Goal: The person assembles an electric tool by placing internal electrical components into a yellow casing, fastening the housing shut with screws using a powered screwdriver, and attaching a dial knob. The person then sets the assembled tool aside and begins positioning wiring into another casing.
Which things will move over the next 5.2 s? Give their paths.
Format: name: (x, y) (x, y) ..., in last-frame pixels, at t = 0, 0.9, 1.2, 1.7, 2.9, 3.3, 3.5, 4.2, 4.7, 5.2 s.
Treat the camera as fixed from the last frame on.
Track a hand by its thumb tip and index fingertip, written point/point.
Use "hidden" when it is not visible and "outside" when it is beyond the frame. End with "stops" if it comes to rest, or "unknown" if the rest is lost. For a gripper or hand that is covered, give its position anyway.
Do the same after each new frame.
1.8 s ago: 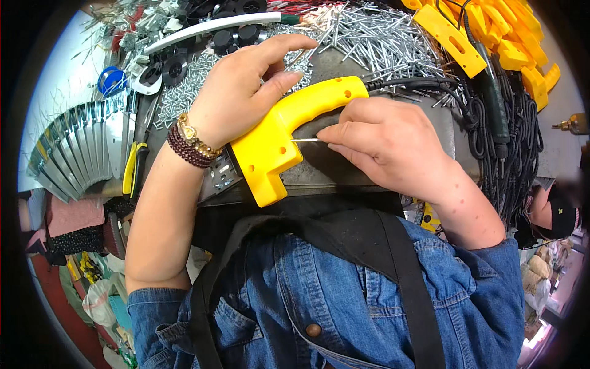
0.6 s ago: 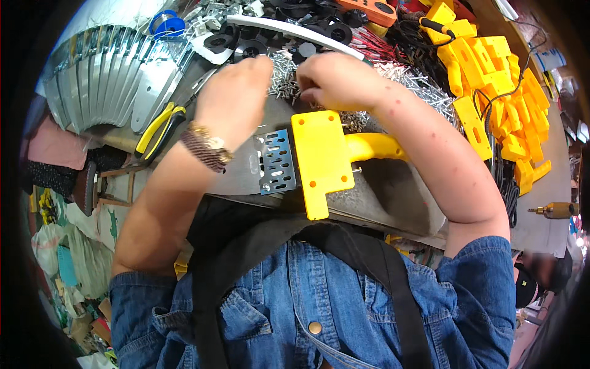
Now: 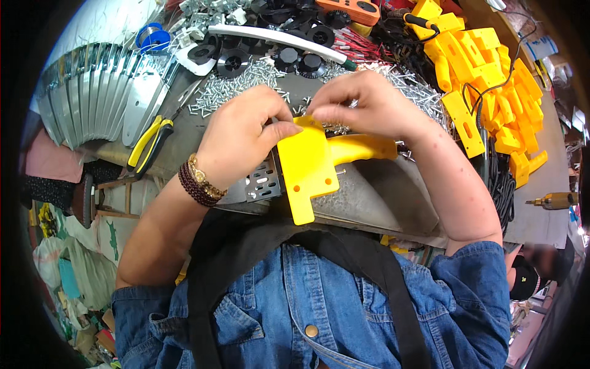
dark green powered screwdriver: (492, 171) (492, 171) (492, 171) (492, 171) (492, 171) (492, 171) (493, 174) (552, 246) (519, 199) (506, 190)
left hand: (286, 130)/(282, 122) (280, 98)/(270, 91) (292, 184)/(296, 172) (294, 205)/(300, 195) (272, 115)/(273, 106) (325, 97)/(334, 88) (375, 129)/(370, 121) (369, 164)/(381, 138) (371, 175)/(376, 159) (360, 177)/(374, 155)
right hand: (317, 119)/(312, 108) (330, 96)/(332, 94) (342, 186)/(334, 178) (353, 210)/(333, 199) (387, 160)/(385, 154) (460, 175)/(467, 163) (474, 187)/(491, 174) (466, 224)/(480, 156) (501, 218)/(495, 138) (476, 210)/(461, 146)

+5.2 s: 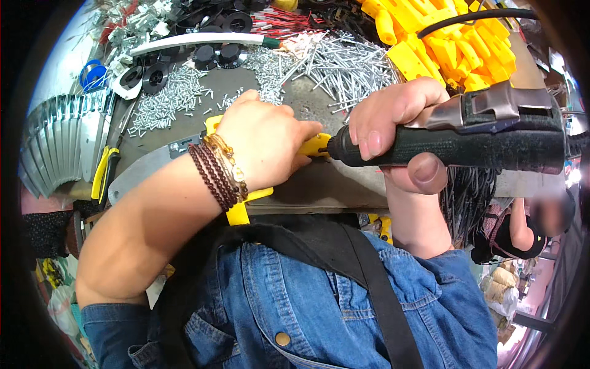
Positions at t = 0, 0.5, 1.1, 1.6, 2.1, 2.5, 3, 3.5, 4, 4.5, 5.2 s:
yellow electric tool with metal plate and cord: (242, 159) (243, 157) (241, 160) (243, 159) (256, 148) (279, 141) (280, 138) (293, 135) (297, 134) (296, 137) (313, 167)
dark green powered screwdriver: (452, 137) (457, 103) (441, 110) (445, 104) (450, 190) (457, 207) (361, 191) (377, 163) (331, 211) (259, 238) (192, 179)
left hand: (303, 158)/(315, 130) (297, 161)/(310, 130) (299, 156)/(313, 125) (296, 158)/(309, 127) (326, 138)/(336, 101) (324, 122)/(328, 78) (256, 146)/(238, 103) (271, 141)/(257, 103) (271, 146)/(260, 107) (270, 150)/(263, 106) (288, 177)/(290, 139)
right hand: (427, 175)/(392, 93) (450, 123)/(421, 58) (459, 161)/(413, 68) (445, 144)/(398, 61) (437, 234)/(426, 152) (470, 282)/(479, 171) (367, 262)/(364, 132) (421, 249)/(361, 127) (387, 305)/(311, 209) (327, 304)/(277, 204) (309, 275)/(261, 100)

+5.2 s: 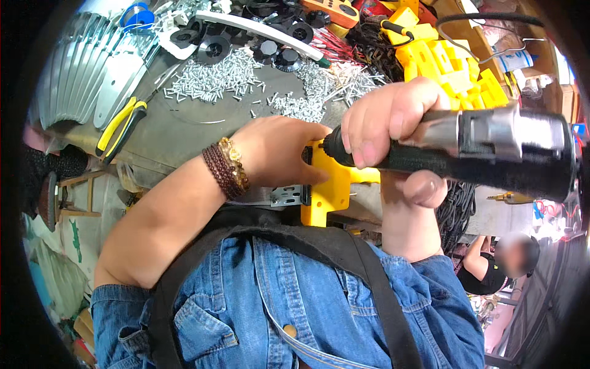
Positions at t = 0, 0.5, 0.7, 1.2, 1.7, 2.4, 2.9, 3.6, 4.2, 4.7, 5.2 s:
yellow electric tool with metal plate and cord: (329, 177) (326, 178) (328, 177) (320, 176) (304, 168) (295, 162) (295, 161) (303, 165) stops
dark green powered screwdriver: (452, 152) (460, 162) (462, 156) (486, 165) (440, 179) (411, 205) (403, 201) (402, 202) (402, 201) (402, 203) (438, 195)
left hand: (319, 179)/(322, 148) (316, 178)/(329, 138) (317, 179)/(331, 138) (318, 173)/(323, 136) (293, 90)/(291, 89) (264, 160)/(267, 157) (262, 173)/(264, 168) (269, 186)/(264, 181) (269, 192)/(268, 181) (273, 194)/(271, 190) (263, 194)/(263, 161)
right hand: (414, 222)/(402, 123) (446, 222)/(440, 137) (451, 217)/(434, 136) (496, 227)/(495, 148) (433, 200)/(446, 148) (444, 216)/(439, 189) (437, 213)/(432, 186) (439, 216)/(431, 186) (436, 216)/(429, 189) (434, 218)/(429, 190) (473, 218)/(465, 186)

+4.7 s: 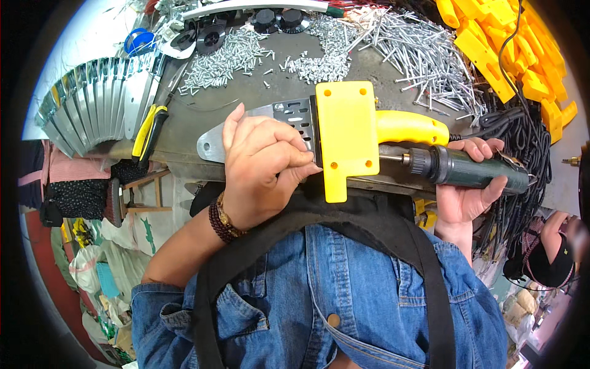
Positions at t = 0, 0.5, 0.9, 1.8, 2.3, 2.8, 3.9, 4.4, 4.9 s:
yellow electric tool with metal plate and cord: (347, 131) (346, 131) (340, 145) (335, 149) (335, 146) (335, 146) (347, 146) stops
dark green powered screwdriver: (468, 169) (510, 156) (498, 139) (486, 134) (478, 133) (479, 134) (479, 133) (479, 135) (474, 127)
left hand: (308, 169)/(301, 165) (298, 170)/(284, 134) (297, 175)/(281, 151) (292, 176)/(279, 153) (304, 54)/(299, 48) (311, 48)/(314, 48) (291, 119)/(289, 113) (295, 124)/(296, 110) (298, 119)/(298, 112)
right hand: (507, 189)/(499, 150) (552, 192)/(541, 145) (537, 149)/(524, 111) (523, 137)/(511, 107) (517, 137)/(503, 102) (515, 140)/(504, 109) (520, 142)/(505, 107) (518, 142)/(504, 109) (515, 130)/(499, 98)

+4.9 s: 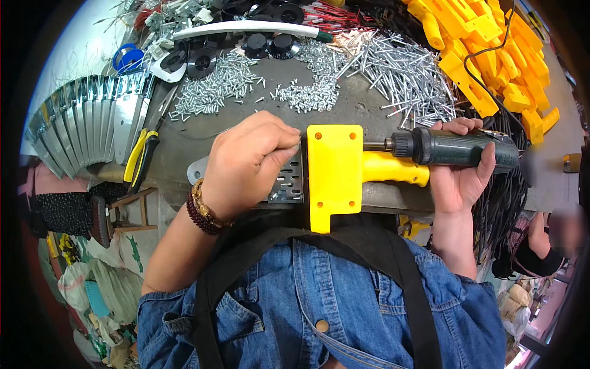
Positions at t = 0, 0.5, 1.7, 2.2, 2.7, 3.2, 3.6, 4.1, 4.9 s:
yellow electric tool with metal plate and cord: (335, 171) (321, 169) (225, 108) (234, 84) (254, 74) (237, 83) (242, 77) stops
dark green powered screwdriver: (456, 149) (475, 158) (528, 109) stops
black dial knob: (284, 45) (284, 45) hidden hidden hidden hidden hidden (294, 37) (237, 42)
left hand: (290, 149)/(290, 143) (282, 150)/(285, 145) (178, 151)/(208, 143) (209, 145)/(192, 115) (229, 148)/(197, 110) (209, 139)/(180, 106) (238, 163)/(198, 107) unknown
right hand: (495, 151)/(481, 120) (495, 155)/(482, 126) outside outside outside outside outside (299, 52)/(296, 34) (276, 9)/(250, 29)

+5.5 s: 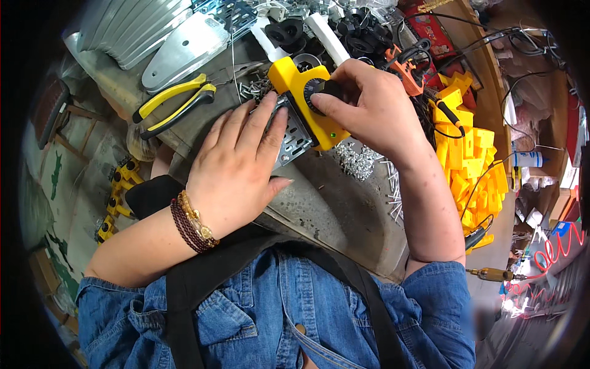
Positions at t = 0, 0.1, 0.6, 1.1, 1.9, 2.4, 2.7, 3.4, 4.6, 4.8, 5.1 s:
yellow electric tool with metal plate and cord: (313, 106) (314, 108) (319, 110) (324, 114) (316, 114) (323, 115) (323, 114) (320, 115) (317, 115) (309, 115) (315, 114)
black dial knob: (322, 95) (321, 97) (328, 99) (338, 104) (327, 105) (368, 96) (358, 103) (328, 107) (318, 105) (310, 99) hidden
left hand: (272, 181)/(281, 112) (272, 181)/(282, 114) (272, 180)/(285, 112) (272, 181)/(288, 115) (272, 184)/(287, 115) (272, 183)/(286, 115) (272, 185)/(286, 114) (274, 184)/(287, 116) (275, 181)/(285, 116) (273, 176)/(282, 114) (272, 166)/(283, 111)
right hand: (319, 100)/(337, 87) (316, 102)/(336, 87) (322, 105)/(344, 92) (330, 113)/(346, 96) (320, 117)/(346, 102) (388, 92)/(360, 84) (361, 93)/(352, 94) (327, 120)/(344, 98) (316, 115)/(336, 103) (298, 111)/(333, 101) (308, 89)/(334, 84)

